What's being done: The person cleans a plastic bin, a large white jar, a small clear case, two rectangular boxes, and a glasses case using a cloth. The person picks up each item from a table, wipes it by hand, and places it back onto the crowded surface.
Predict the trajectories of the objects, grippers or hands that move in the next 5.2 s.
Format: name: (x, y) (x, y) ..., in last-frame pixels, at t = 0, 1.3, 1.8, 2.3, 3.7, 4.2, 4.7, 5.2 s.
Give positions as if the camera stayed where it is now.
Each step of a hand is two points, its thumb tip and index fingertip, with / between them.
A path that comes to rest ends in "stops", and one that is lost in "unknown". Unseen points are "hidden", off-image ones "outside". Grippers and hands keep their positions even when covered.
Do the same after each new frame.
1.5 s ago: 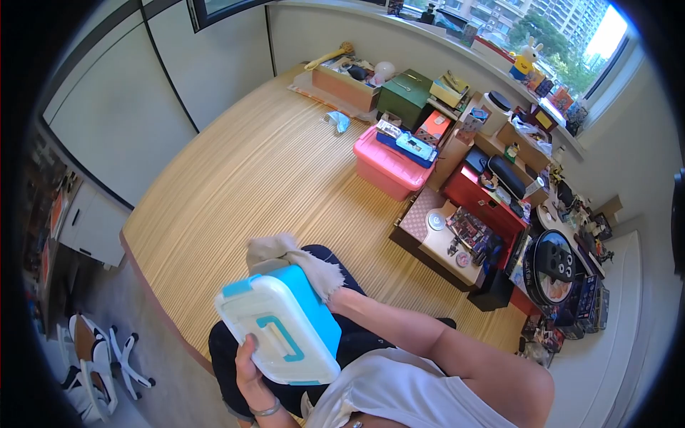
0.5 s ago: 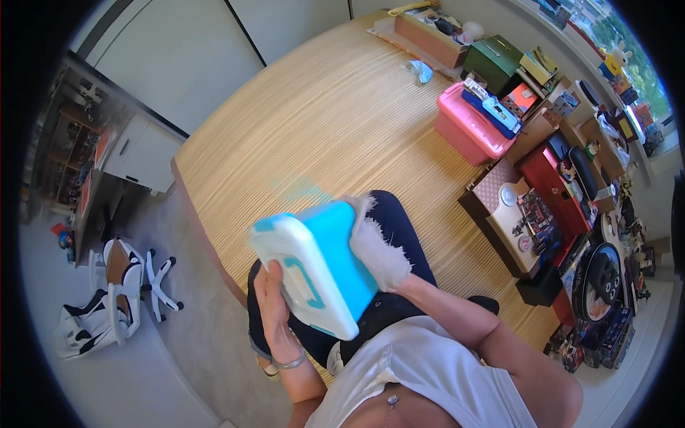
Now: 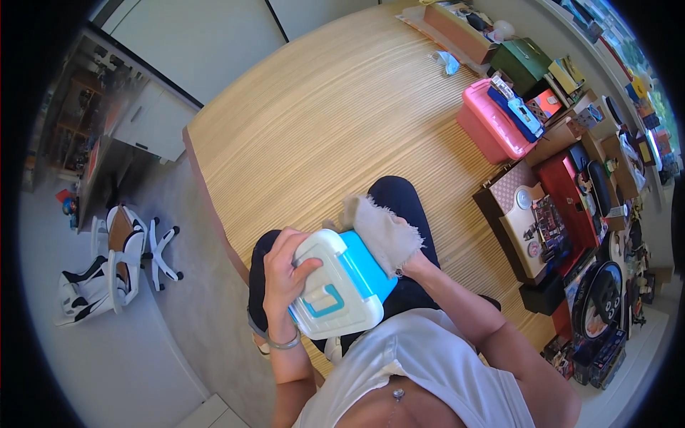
blue plastic bin with white lid: (338, 282) (351, 285) (346, 279) (365, 259) (373, 188) (445, 159) (577, 47) (598, 86)
beige cleaning cloth: (381, 232) (382, 245) (389, 219) (319, 264) (411, 230) (485, 227) (437, 237) (431, 241)
left hand: (324, 259)/(310, 237) (304, 242)/(263, 216) (318, 289)/(293, 262) (343, 273)/(317, 254) (353, 217)/(325, 197) (405, 159)/(404, 149) (565, 32)/(547, 40) (597, 64)/(578, 64)
right hand: (368, 238)/(361, 220) (353, 244)/(333, 248) (376, 219)/(371, 206) (344, 262)/(313, 242) (421, 228)/(421, 216) (480, 225)/(478, 217) (438, 246)/(443, 228) (433, 248)/(436, 229)

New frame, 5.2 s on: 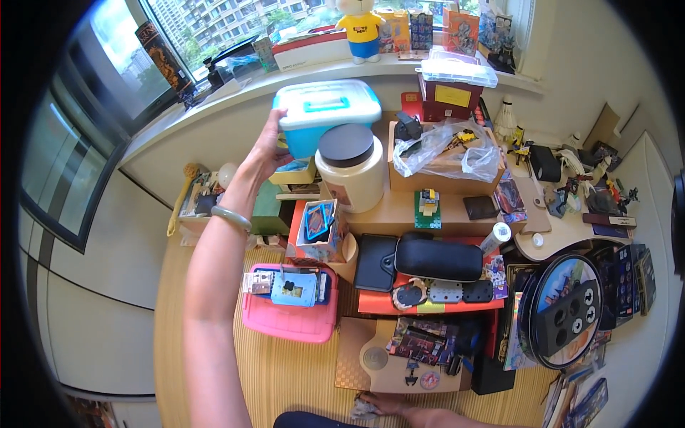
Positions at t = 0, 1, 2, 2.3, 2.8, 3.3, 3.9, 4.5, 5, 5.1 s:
blue plastic bin with white lid: (325, 114) (353, 115) stops
beige cleaning cloth: (364, 408) (364, 405) outside outside outside outside outside outside outside outside
large white jar with dark lid: (350, 167) (358, 159) outside outside outside outside outside outside outside outside
left hand: (284, 108)/(287, 126) (371, 171)/(337, 134) outside outside outside outside outside outside outside outside
right hand: (371, 409)/(359, 396) (373, 408)/(362, 393) outside outside outside outside outside outside outside outside

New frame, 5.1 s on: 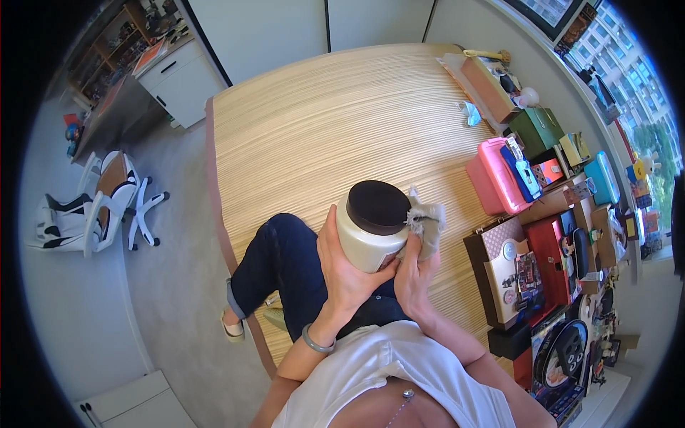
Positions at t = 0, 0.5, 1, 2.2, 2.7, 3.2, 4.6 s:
beige cleaning cloth: (425, 221) (351, 260) (411, 201) (389, 229) (430, 217) (408, 228) (389, 237)
large white jar with dark lid: (374, 226) (372, 221) (395, 247) (358, 239) (379, 252) (366, 256) (332, 230)
left hand: (395, 258)/(333, 207) (371, 250)/(338, 216) (398, 290)/(355, 217) (377, 274)/(335, 216) (383, 290)/(344, 223) (387, 295)/(340, 232) (275, 247)/(323, 211)
right hand: (409, 236)/(414, 213) (353, 270)/(358, 263) (418, 216)/(393, 212) (383, 259)/(379, 225) (429, 220)/(424, 205) (403, 228)/(395, 216) (387, 241)/(364, 227)

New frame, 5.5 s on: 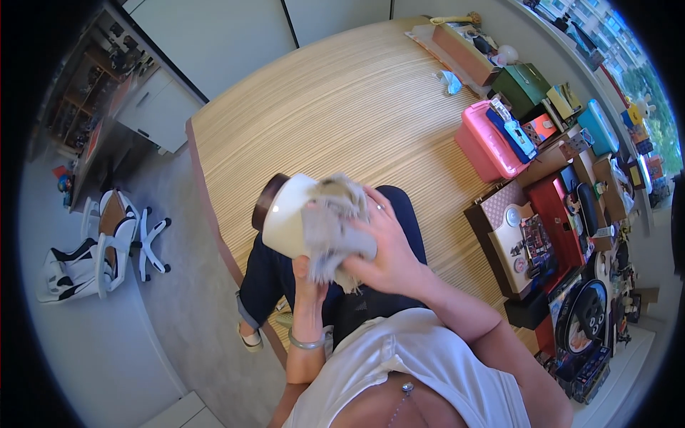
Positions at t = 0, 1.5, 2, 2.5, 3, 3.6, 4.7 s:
beige cleaning cloth: (336, 228) (353, 230) (365, 241) (386, 239) (394, 219) (389, 217) (405, 240)
large white jar with dark lid: (292, 216) (336, 263) (322, 239) (344, 245) (377, 254) (337, 229) (376, 235)
left hand: (306, 249)/(314, 216) (317, 281)/(324, 245) (294, 273)/(306, 240) (302, 280)/(316, 230) (366, 301)/(339, 245) (347, 262)/(327, 230) (376, 250)/(362, 213)
right hand: (341, 251)/(328, 213) (368, 240)/(356, 228) (368, 240)/(353, 231) (389, 219)/(361, 216) (399, 214)/(367, 217) (385, 236)/(369, 222) (408, 238)/(406, 250)

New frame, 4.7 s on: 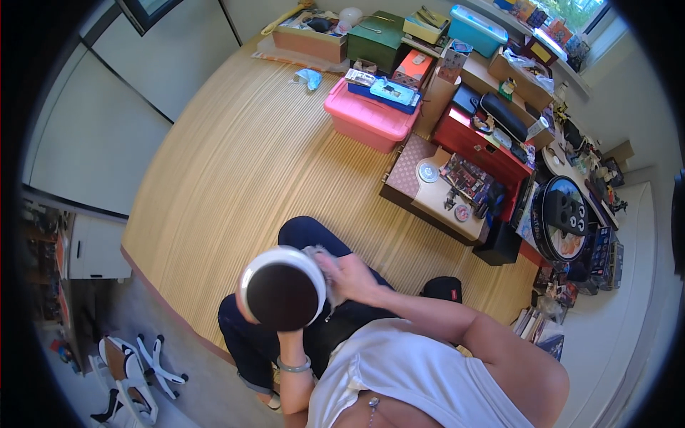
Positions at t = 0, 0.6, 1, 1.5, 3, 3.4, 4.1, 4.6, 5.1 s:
beige cleaning cloth: (323, 265) (379, 238) (373, 246) (374, 249) (374, 248) (373, 246) (372, 245) (370, 244) (375, 241)
large white jar with dark lid: (283, 288) (357, 45) (432, 20) (465, 49) stops
small colorful open box: (455, 60) (455, 60) (455, 60) (455, 60) (430, 45) (454, 52) (451, 57) (449, 64) (449, 64)
small clear plastic case: (549, 44) (549, 44) (549, 44) (549, 44) (549, 44) (549, 44) (549, 44) (549, 44) (519, 66)
left hand: (290, 301)/(266, 271) (401, 64)/(354, 29) (455, 29)/(431, 1) (472, 48)/(467, 31) (429, 54)/(428, 28) (453, 61)/(461, 39) (452, 70)/(458, 38) (535, 47)/(542, 30) (498, 70)/(510, 47)
right hand: (323, 264)/(332, 272) (385, 256)/(377, 239) (380, 263)/(373, 246) (379, 263)/(373, 245) (379, 264)/(372, 246) (379, 263)/(373, 244) stops

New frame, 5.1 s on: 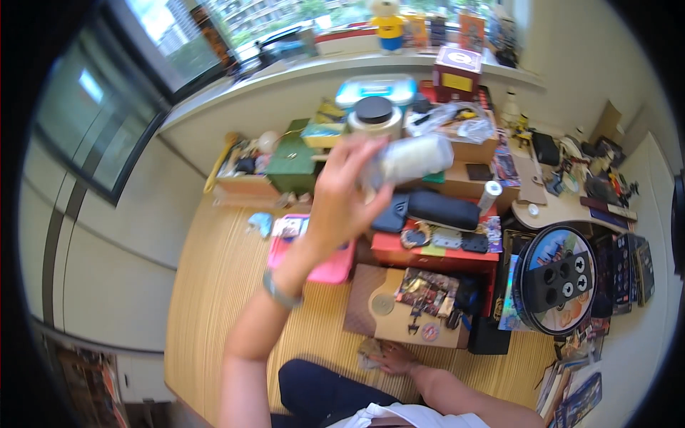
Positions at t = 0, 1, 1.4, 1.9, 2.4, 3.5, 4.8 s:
beige cleaning cloth: (369, 354) outside outside outside outside (257, 418) outside
small clear plastic case: (409, 160) outside outside outside outside outside outside
left hand: (384, 183)/(382, 142) outside/(265, 413) outside/(249, 419) outside/(243, 423) outside/(246, 421) outside outside/(242, 418)
right hand: (381, 368)/(369, 355) outside outside outside outside (264, 426)/(253, 417) outside

